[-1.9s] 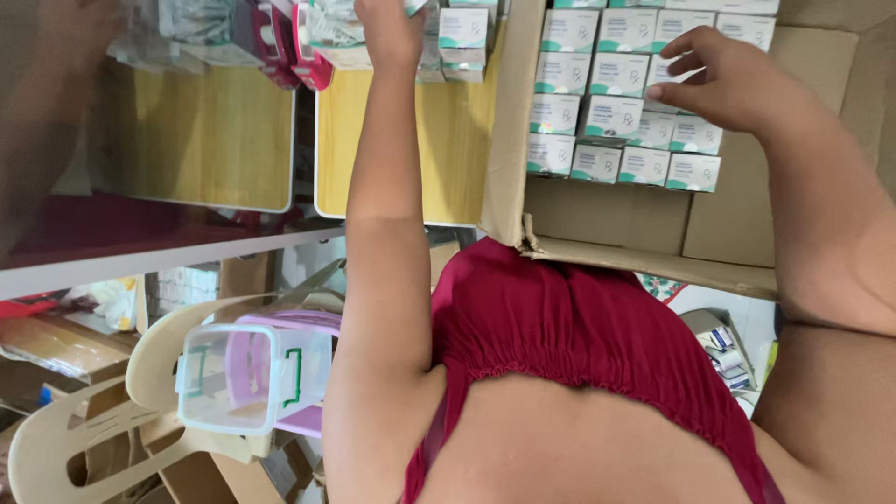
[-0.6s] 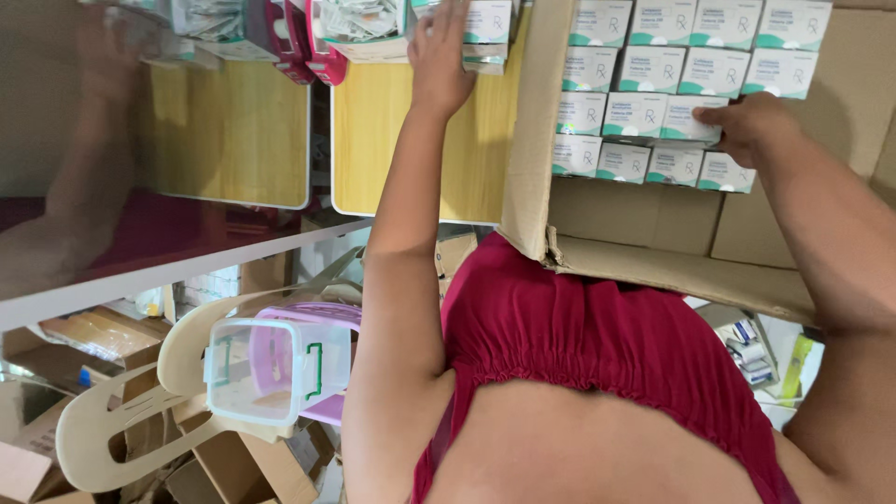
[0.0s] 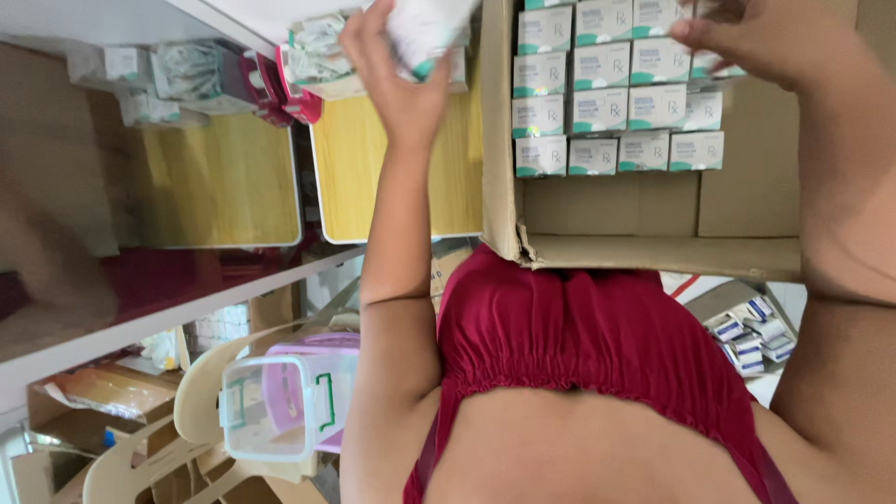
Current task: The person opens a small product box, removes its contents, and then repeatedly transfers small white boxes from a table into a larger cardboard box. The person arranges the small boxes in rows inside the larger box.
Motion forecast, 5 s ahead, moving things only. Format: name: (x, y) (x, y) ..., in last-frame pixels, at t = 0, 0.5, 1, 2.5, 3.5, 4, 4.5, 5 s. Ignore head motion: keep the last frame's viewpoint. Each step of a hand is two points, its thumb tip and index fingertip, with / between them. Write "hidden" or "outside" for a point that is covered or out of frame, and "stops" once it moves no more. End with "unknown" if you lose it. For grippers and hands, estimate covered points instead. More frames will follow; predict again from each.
small white and teal medicine box: (427, 31) (731, 67) (720, 100) hidden (726, 76) stops
small white and teal medicine box: hidden (421, 5) (421, 5) (609, 30) (584, 138) (608, 135) stops
small white and teal medicine box: (456, 67) (456, 67) (456, 67) (456, 67) (452, 74) (608, 58) (657, 129) (657, 132)
small white and teal medicine box: hidden (381, 62) (381, 62) (381, 62) (381, 62) (381, 62) (381, 62) (415, 56)
left hand: (445, 57)/(391, 9) (539, 73)/(512, 10) (420, 53)/outside (565, 80)/(567, 1) (449, 101)/(429, 58) (600, 115)/(597, 27) (609, 88)/(597, 31) (460, 101)/(426, 55)
right hand: (670, 41)/(681, 27) (729, 88)/(749, 36) (724, 103)/(739, 89) (635, 90)/outside (590, 174)/(594, 107) (630, 113)/(636, 9) (679, 161)/(668, 110) (672, 167)/(676, 103)

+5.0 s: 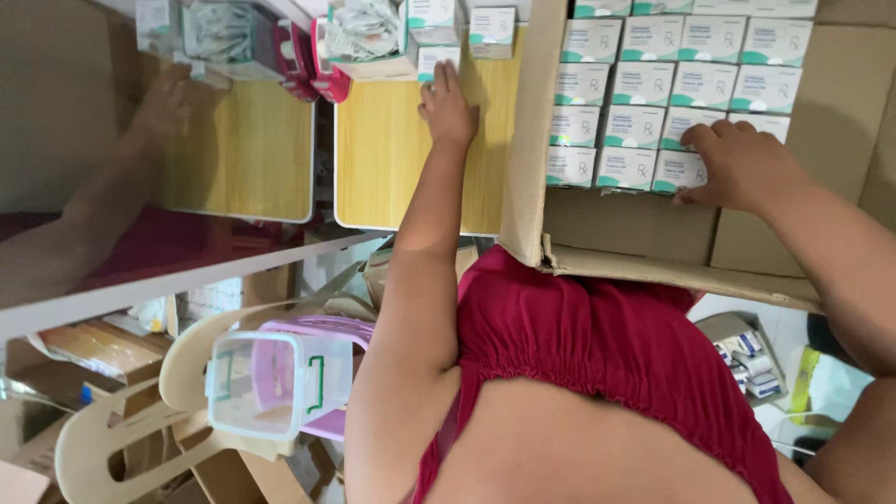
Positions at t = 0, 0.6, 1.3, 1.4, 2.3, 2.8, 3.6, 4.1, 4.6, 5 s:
small white and teal medicine box: (680, 171) (706, 179) stops
small white and teal medicine box: (438, 63) (442, 69) (790, 198) (783, 207) (741, 215) stops
small white and teal medicine box: (434, 17) (434, 17) (434, 17) (434, 17) (420, 17) (613, 44) (575, 230) (570, 243) (571, 246) (573, 234)
left hand: (476, 111)/(446, 61) (456, 72)/(404, 68) (659, 176)/(675, 88) (656, 160)/(663, 80) (410, 40)/outside (600, 89)/outside (521, 170)/(502, 140) (467, 174)/(459, 162) stops
right hand: (681, 200)/(691, 138) (707, 130)/(716, 92) (782, 203)/(797, 156) (767, 207)/(790, 190) (789, 112)/(849, 57) (699, 138)/(742, 33) (593, 261)/(572, 202) (572, 250)/(563, 222) (595, 262)/(577, 243) (584, 243)/(578, 235)

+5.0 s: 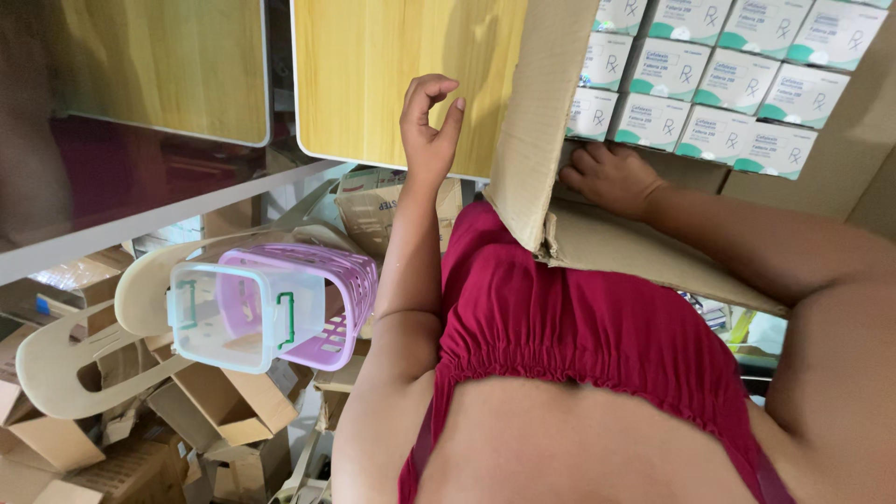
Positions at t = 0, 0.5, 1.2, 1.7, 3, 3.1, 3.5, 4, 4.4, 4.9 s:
small white and teal medicine box: (569, 172) (570, 159) (548, 116) (548, 116) hidden hidden hidden hidden hidden hidden
small white and teal medicine box: hidden hidden outside outside (631, 160) (625, 166) (616, 163) (600, 162) (598, 161) hidden
small white and teal medicine box: hidden hidden outside hidden hidden hidden hidden hidden hidden (601, 149)
left hand: (459, 102)/(453, 89) outside outside outside (593, 145)/(603, 114) (587, 155)/(595, 119) (594, 157)/(605, 130) (559, 182)/(572, 142) (582, 180)/(564, 118) (619, 110)/(607, 64)
right hand: (580, 183)/(574, 173) (591, 204)/(577, 179) (642, 103)/(632, 50) (649, 85)/(638, 30) (641, 189)/(647, 141) (640, 189)/(633, 148) (619, 184)/(600, 148) (620, 175)/(600, 148) (602, 185)/(593, 138) (587, 191)/(574, 135)

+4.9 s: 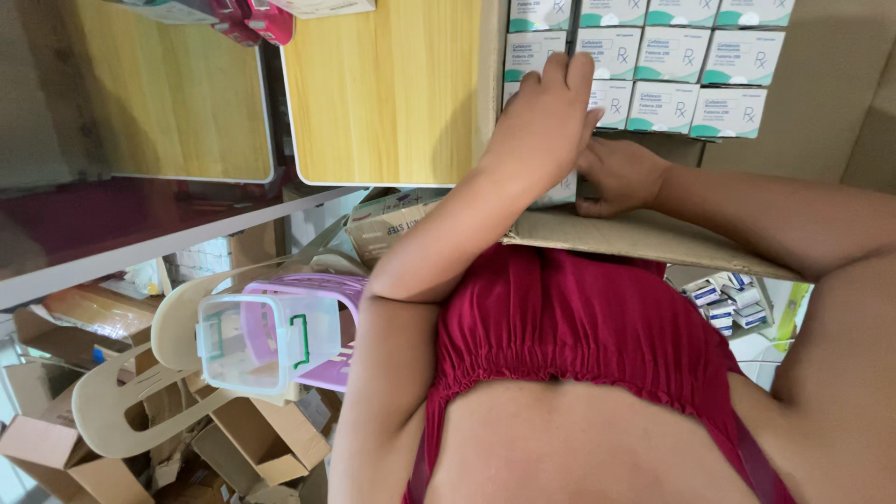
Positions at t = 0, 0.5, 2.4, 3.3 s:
large cardboard box: (693, 119) (693, 119) (686, 54) (698, 34)
left hand: (593, 121)/(577, 78) (610, 128)/(604, 86) (443, 8)/outside outside
right hand: (577, 200)/(561, 147) (602, 178)/(601, 163) outside outside

